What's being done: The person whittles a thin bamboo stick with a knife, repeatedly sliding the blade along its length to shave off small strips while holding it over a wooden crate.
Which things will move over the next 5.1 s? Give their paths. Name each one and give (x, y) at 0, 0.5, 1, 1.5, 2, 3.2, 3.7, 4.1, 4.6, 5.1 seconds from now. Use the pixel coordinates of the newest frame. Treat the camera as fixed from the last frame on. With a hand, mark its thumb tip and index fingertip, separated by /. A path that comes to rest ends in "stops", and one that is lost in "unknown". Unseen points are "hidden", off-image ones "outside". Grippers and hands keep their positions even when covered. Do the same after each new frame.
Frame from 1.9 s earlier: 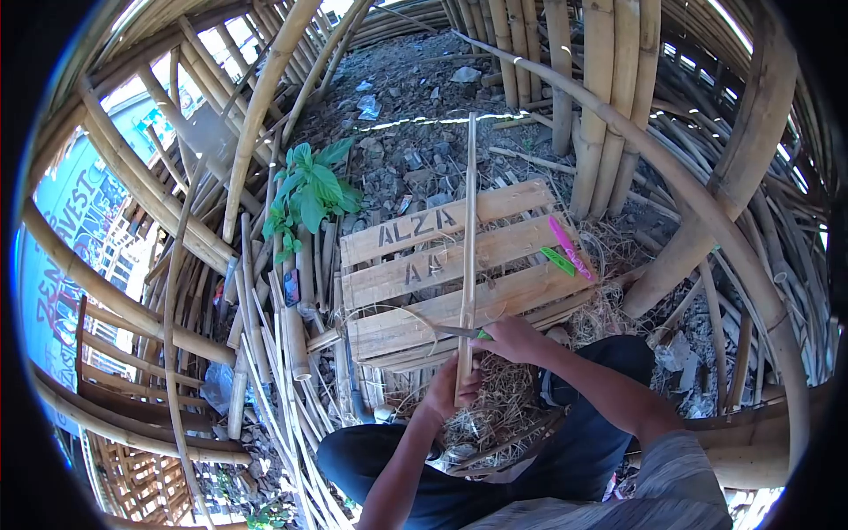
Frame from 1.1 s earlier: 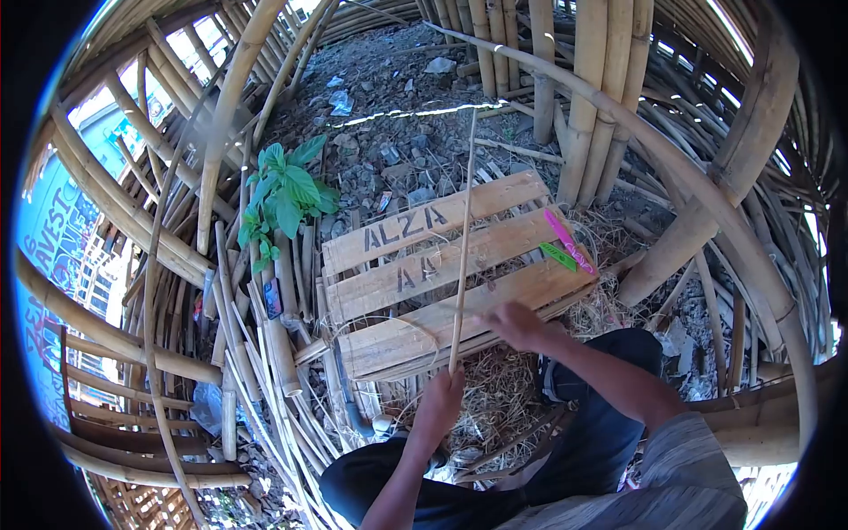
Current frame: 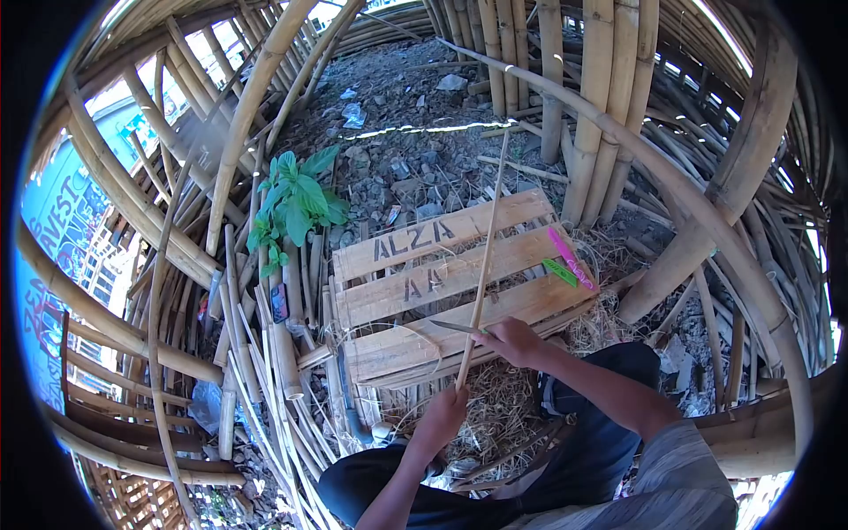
knife with green handle: (473, 331) (528, 272) (477, 330) (488, 315) (492, 324) (497, 301) (517, 260) (497, 299) (500, 282) (480, 341)
left hand: (466, 388)/(458, 402) (458, 397)/(456, 413) (463, 394)/(458, 411) (472, 401)/(469, 410) (468, 384)/(462, 400) (475, 382)/(473, 401) (481, 397)/(473, 408) (474, 396)/(466, 408) (475, 395)/(465, 407) (469, 405)/(462, 407)
right hand: (476, 330)/(499, 335) (522, 270)/(541, 282) (484, 333)/(507, 338) (485, 333)/(508, 334) (495, 326)/(518, 331) (493, 304)/(511, 305) (510, 276)/(530, 284) (492, 314)/(511, 316) (500, 289)/(519, 295) (485, 326)/(506, 325)

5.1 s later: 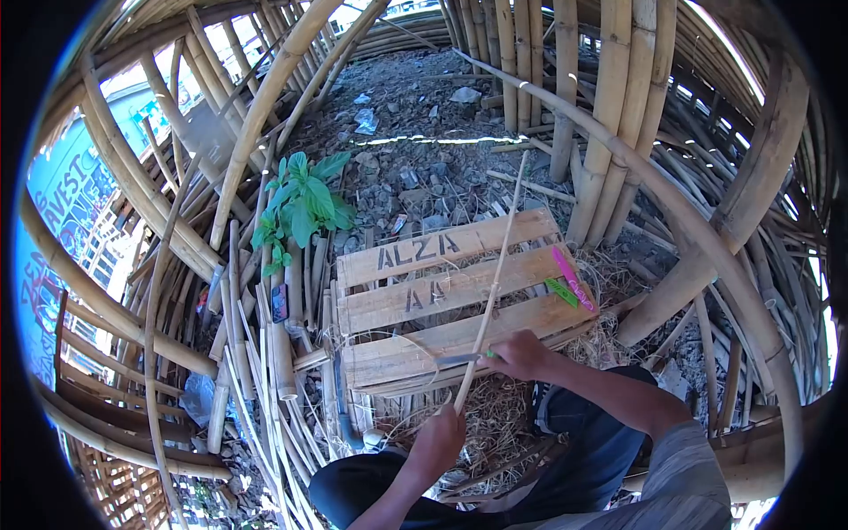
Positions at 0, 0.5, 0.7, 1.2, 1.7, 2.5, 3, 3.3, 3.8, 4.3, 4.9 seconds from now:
knife with green handle: (478, 356) (484, 340) (488, 325) (472, 357) (484, 345) (495, 310) (487, 323) (487, 323) (490, 304) (479, 332) (500, 292)
right hand: (484, 342)/(505, 341) (481, 346)/(506, 354) (484, 329)/(503, 338) (479, 359)/(500, 360) (481, 350)/(501, 349) (490, 309)/(511, 323) (487, 328)/(503, 328) (482, 327)/(505, 333) (485, 328)/(505, 331) (480, 338)/(497, 336) (485, 313)/(503, 318)

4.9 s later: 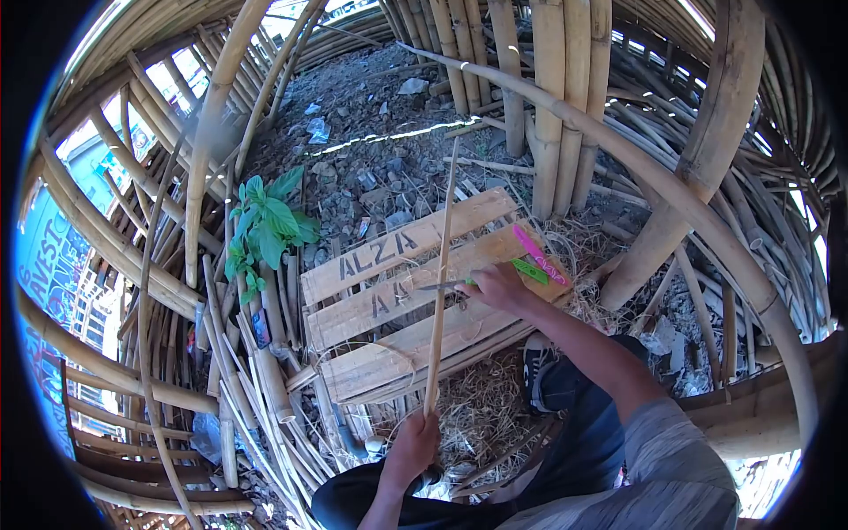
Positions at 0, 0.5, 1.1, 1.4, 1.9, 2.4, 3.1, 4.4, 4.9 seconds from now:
thin bamboo stick: (441, 284) (437, 283) (438, 285) (438, 284) (443, 286) (438, 295) stops
knife with green handle: (461, 282) (463, 270) (461, 291) (503, 241) (481, 261) (468, 279) (468, 282) (442, 324) (444, 364)
left hand: (432, 411)/(431, 431) (431, 407)/(430, 426) (418, 359)/(439, 363) (441, 354)/(450, 358) (460, 360)/(449, 360) (454, 358)/(455, 358) (430, 345)/(457, 358) (450, 379)/(462, 387) (446, 382)/(459, 382)
right hand: (448, 307)/(470, 308) (460, 275)/(481, 274) (471, 304)/(482, 294) (505, 252)/(519, 250) (482, 269)/(499, 262) (472, 288)/(486, 280) (471, 290)/(485, 282) (444, 325)/(462, 328) (443, 371)/(466, 365)

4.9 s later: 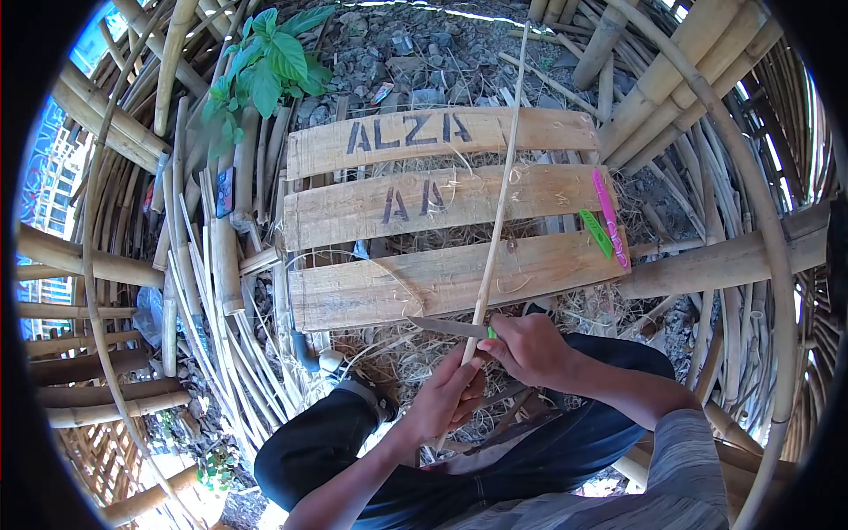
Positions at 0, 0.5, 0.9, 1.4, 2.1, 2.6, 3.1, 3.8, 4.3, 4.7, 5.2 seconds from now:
thin bamboo stick: (496, 238) (487, 238) (492, 242) (483, 236) (497, 236) (514, 246) (518, 259) (525, 213) (521, 214) (519, 212) (506, 219)
knife with green handle: (477, 331) (488, 301) (525, 222) (474, 295) (507, 239) (504, 245) (539, 204) (534, 224) (533, 227) (530, 227) (512, 247)
left hand: (475, 360)/(490, 362) (477, 348)/(475, 362) (483, 360)/(485, 371) (473, 347)/(475, 359) (485, 376)/(480, 388) (484, 389)/(478, 404) (475, 395)/(473, 411) (480, 355)/(458, 345) (483, 347)/(468, 333) (485, 337)/(470, 335) (475, 325)/(461, 342)
right hand: (477, 346)/(502, 339) (486, 314)/(512, 302) (527, 230)/(542, 239) (481, 305)/(505, 306) (510, 245)/(528, 262) (514, 240)/(531, 245) (539, 211)/(557, 222) (537, 233)/(555, 232) (531, 239)/(549, 233) (531, 240)/(547, 235) (512, 266)/(524, 265)

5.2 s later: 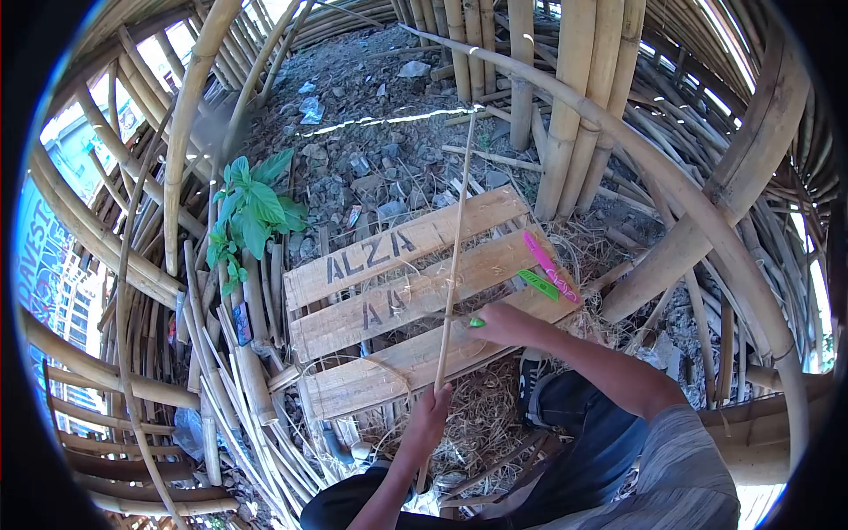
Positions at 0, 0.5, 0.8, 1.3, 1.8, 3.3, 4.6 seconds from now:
thin bamboo stick: (449, 302) (448, 310) (450, 312) (465, 328) (459, 344) (467, 394) (452, 379)
knife with green handle: (468, 321) (451, 357) (452, 338) (500, 264) (484, 273) (509, 234) (475, 325)
left hand: (446, 387)/(442, 403) (445, 406)/(432, 413) (447, 410)/(436, 421) (455, 428)/(445, 437) (447, 460)/(443, 467) outside outside/(458, 529)
right hand: (471, 335)/(483, 331) (465, 354)/(479, 350) (469, 340)/(481, 339) (511, 278)/(518, 276) (500, 285)/(509, 287) (520, 242)/(528, 244) (491, 332)/(496, 330)

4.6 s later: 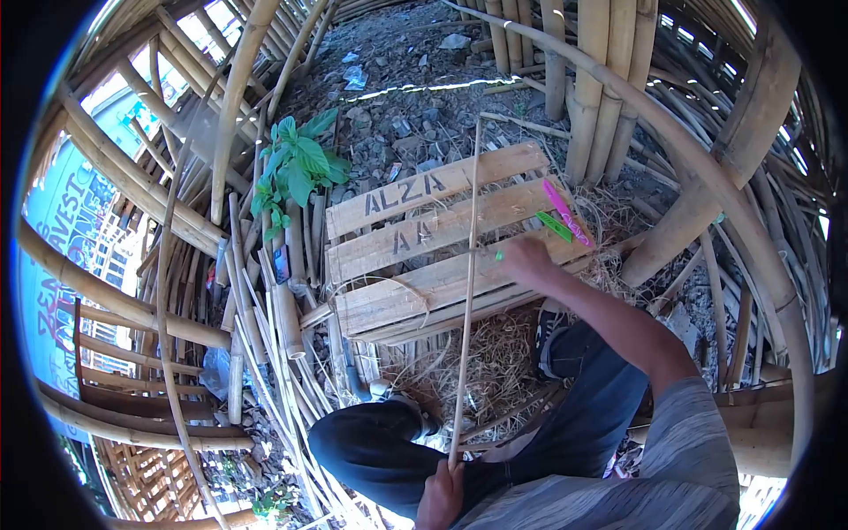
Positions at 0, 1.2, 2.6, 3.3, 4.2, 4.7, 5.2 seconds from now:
thin bamboo stick: (468, 305) (458, 310) (481, 325) (478, 317) (465, 302) stops
knife with green handle: (493, 256) (464, 247) (485, 243) (541, 190) (463, 251) (489, 207) (454, 249)
left hand: (458, 472)/(455, 461) (447, 478)/(454, 482) (455, 501)/(448, 494) (470, 319)/(482, 333) (468, 331)/(462, 333) (460, 330)/(453, 332) (462, 329)/(454, 328)
right hand: (507, 263)/(512, 263) (484, 243)/(490, 245) (481, 266)/(494, 263) (545, 196)/(553, 194) (471, 261)/(471, 251) (489, 220)/(487, 204) (463, 253)/(466, 247)

